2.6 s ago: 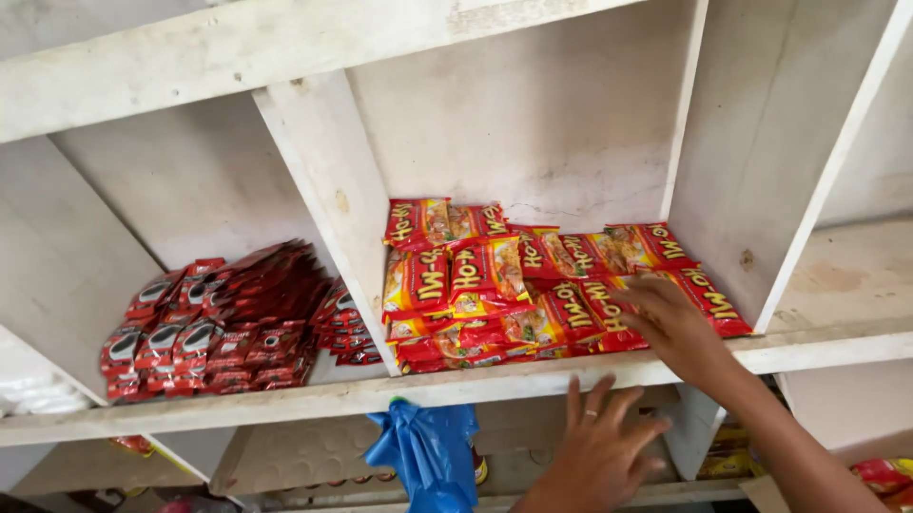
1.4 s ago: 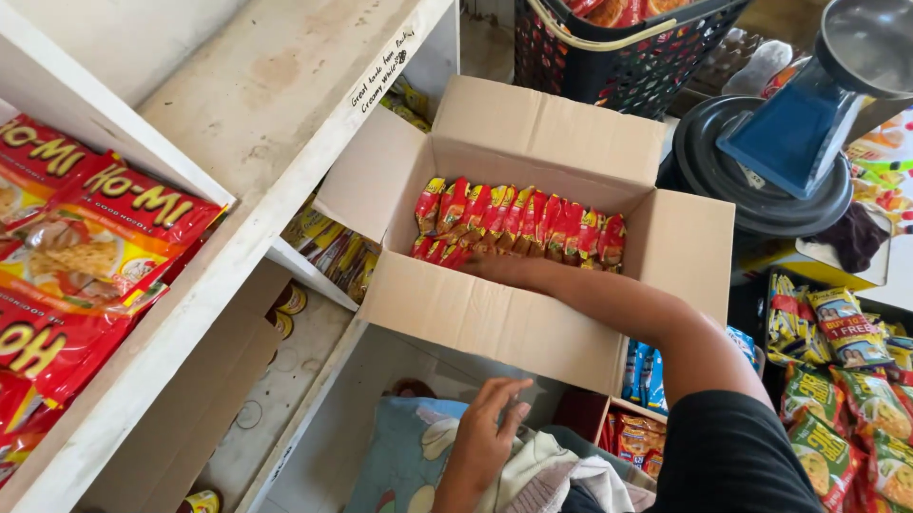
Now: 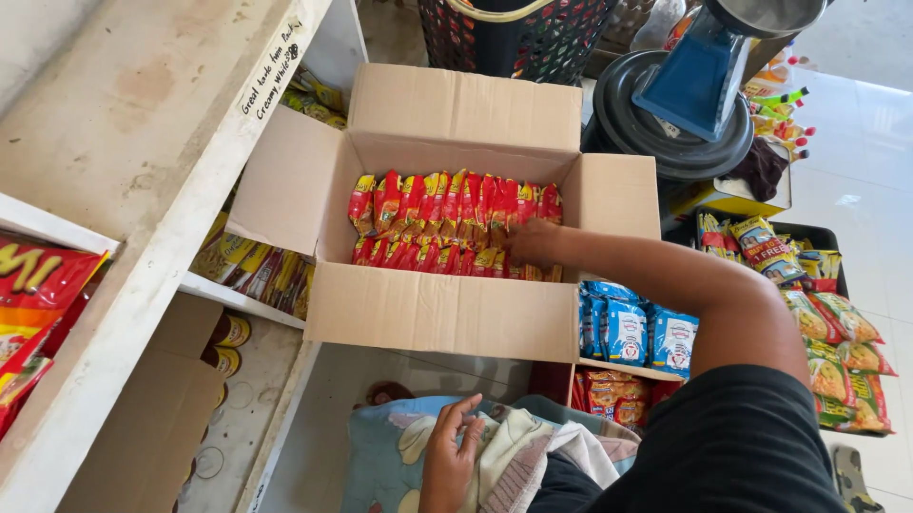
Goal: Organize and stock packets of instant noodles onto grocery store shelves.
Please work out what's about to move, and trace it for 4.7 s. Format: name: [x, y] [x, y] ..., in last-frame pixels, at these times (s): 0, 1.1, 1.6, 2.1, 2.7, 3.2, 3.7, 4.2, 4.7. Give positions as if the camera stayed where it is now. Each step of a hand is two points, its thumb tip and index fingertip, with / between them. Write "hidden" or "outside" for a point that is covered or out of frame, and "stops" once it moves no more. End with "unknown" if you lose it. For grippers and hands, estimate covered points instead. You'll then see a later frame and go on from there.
red Ho-Mi noodle packet: hidden [289, 486] outside outside outside outside outside outside outside
left hand: [481, 419]/[479, 397] outside outside outside outside outside outside outside outside
right hand: [543, 265]/[517, 264] [339, 475]/[321, 442] [294, 501]/[289, 479] [303, 476]/[311, 478] [289, 462]/[317, 465] [281, 473]/[304, 479] [299, 483]/[315, 477] [288, 474]/[306, 478] [286, 480]/[297, 491]

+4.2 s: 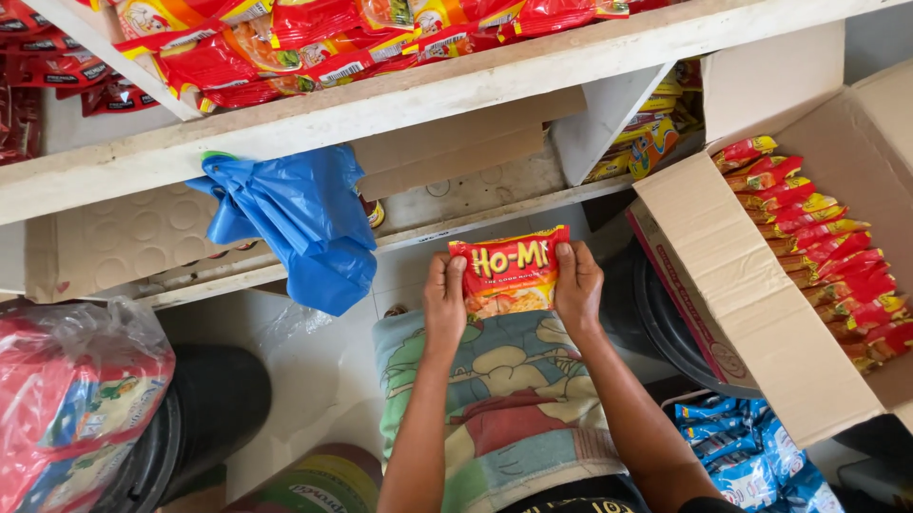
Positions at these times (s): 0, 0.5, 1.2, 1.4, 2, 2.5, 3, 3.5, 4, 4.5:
red Ho-Mi noodle packet: [509, 274] [508, 273] [507, 273] [507, 276] [506, 276] [506, 280] [502, 285] [496, 290] [503, 287] [462, 260]
left hand: [459, 259]/[463, 266] [460, 257]/[460, 260] [459, 252]/[462, 269] [458, 252]/[463, 263] [455, 256]/[455, 258] [454, 261]/[453, 262] [448, 264]/[450, 258] [479, 305]/[478, 294] [494, 303]/[490, 291] [467, 282]/[456, 272]
right hand: [563, 244]/[558, 259] [564, 245]/[553, 259] [555, 235]/[552, 246] [560, 234]/[551, 247] [557, 235]/[554, 236] [557, 241]/[554, 244] [550, 245]/[549, 248] [546, 259]/[537, 253] [557, 236]/[542, 241] [532, 267]/[529, 270]

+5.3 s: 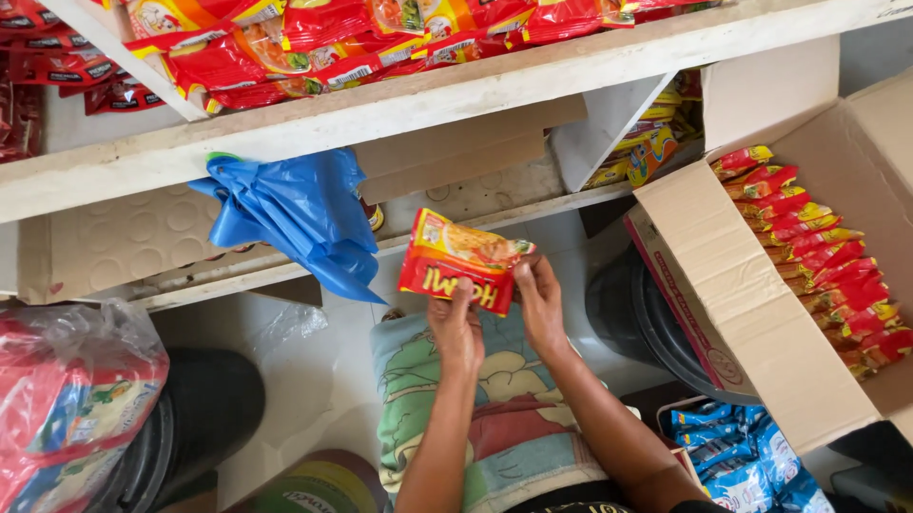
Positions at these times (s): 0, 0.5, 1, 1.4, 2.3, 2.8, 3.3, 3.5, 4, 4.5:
red Ho-Mi noodle packet: [462, 262] [477, 270] [479, 275] [500, 289] [486, 299] [495, 285] [540, 208] [601, 121] outside outside
left hand: [465, 282]/[454, 268] [484, 289]/[466, 271] [479, 298]/[466, 276] [451, 290]/[456, 279] [430, 287]/[440, 287] [442, 272]/[449, 277] [465, 221]/[477, 216] [513, 162]/[511, 156] [609, 128]/[624, 115] [576, 126]/[590, 111]
right hand: [521, 266]/[513, 263] [548, 260]/[548, 252] [546, 268]/[547, 245] [529, 282]/[529, 278] [510, 296]/[510, 290] [527, 291]/[528, 276] [544, 256]/[556, 216] [626, 167]/[641, 130] outside outside

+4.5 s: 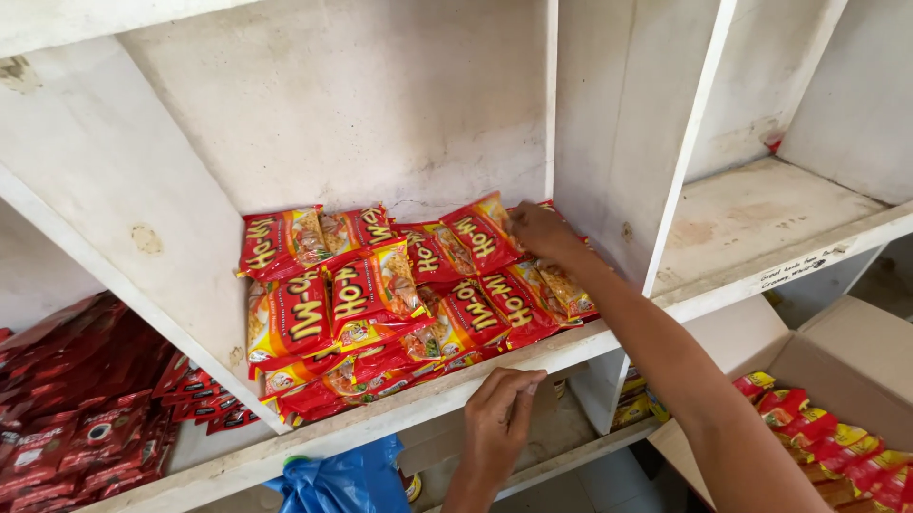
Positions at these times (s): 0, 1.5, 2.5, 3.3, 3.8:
red Ho-Mi noodle packet: hidden hidden [767, 391] [648, 475] [538, 492]
left hand: [534, 384]/[540, 372] [544, 339]/[546, 315] outside [606, 501]/[583, 453] [515, 501]/[491, 477]
right hand: [507, 221]/[513, 216] [599, 310]/[584, 284] [766, 401]/[761, 388] [698, 443]/[699, 449] [570, 451]/[575, 453]

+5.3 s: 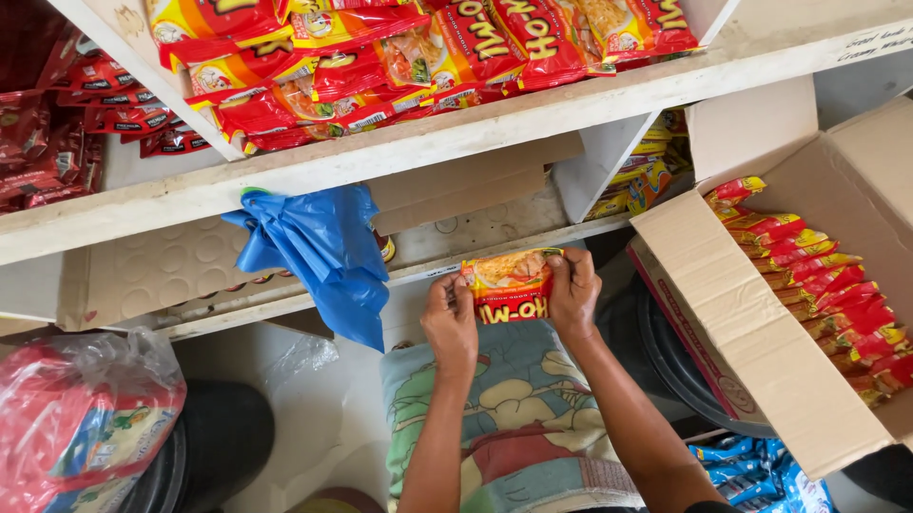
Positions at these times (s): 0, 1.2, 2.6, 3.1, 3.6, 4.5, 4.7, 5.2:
red Ho-Mi noodle packet: [509, 286] [490, 287] [491, 310] [505, 296] [492, 314] [494, 315] [497, 310] [497, 307]
left hand: [463, 282]/[462, 278] [446, 284]/[451, 287] [480, 286]/[479, 283] [482, 318]/[466, 284] [482, 327]/[469, 299] [443, 293]/[448, 300] [444, 288]/[450, 297] [442, 283]/[445, 287]
right hand: [554, 256]/[559, 258] [533, 267]/[531, 272] [517, 305]/[531, 266] [515, 302]/[519, 283] [523, 278]/[522, 271] [531, 274]/[532, 280] [541, 272]/[541, 277] [541, 268]/[542, 271]

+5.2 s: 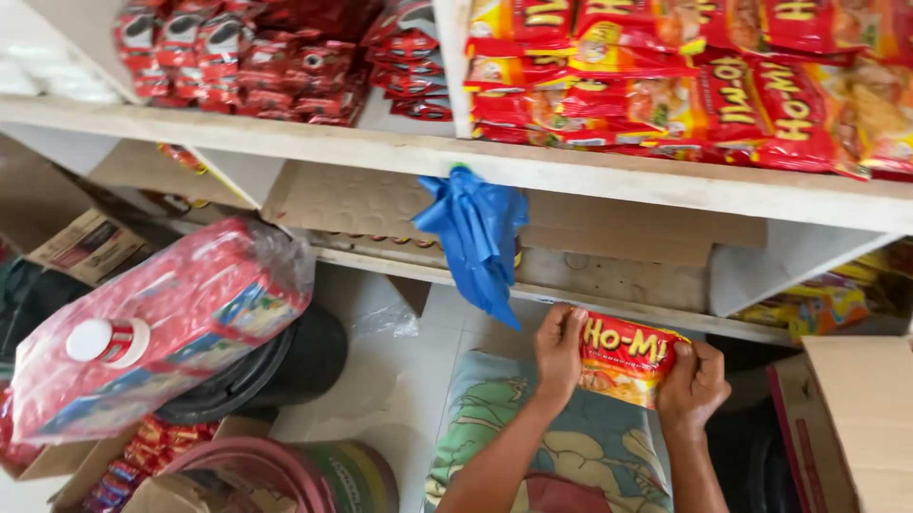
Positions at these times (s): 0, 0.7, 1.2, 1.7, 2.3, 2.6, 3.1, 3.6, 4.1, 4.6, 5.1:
red Ho-Mi noodle packet: [625, 359] [591, 334] [608, 323] [613, 331] [612, 337] [612, 338] [619, 334] [622, 332] [659, 328] [759, 323] outside
left hand: [581, 313]/[582, 317] [550, 298]/[550, 302] [557, 292]/[560, 305] [562, 300]/[559, 307] [561, 296]/[564, 302] [560, 299]/[557, 299] [565, 299]/[570, 304] [575, 308]/[572, 314] [614, 317]/[607, 297] [705, 282]/[699, 252] [724, 194]/[733, 169]
right hand: [686, 341]/[685, 345] [657, 310]/[653, 325] [669, 310]/[661, 318] [683, 317]/[668, 322] [683, 318]/[670, 326] [677, 320]/[674, 322] [689, 320]/[679, 326] [689, 325]/[687, 326] [753, 333]/[743, 330] [820, 359]/[821, 331] outside

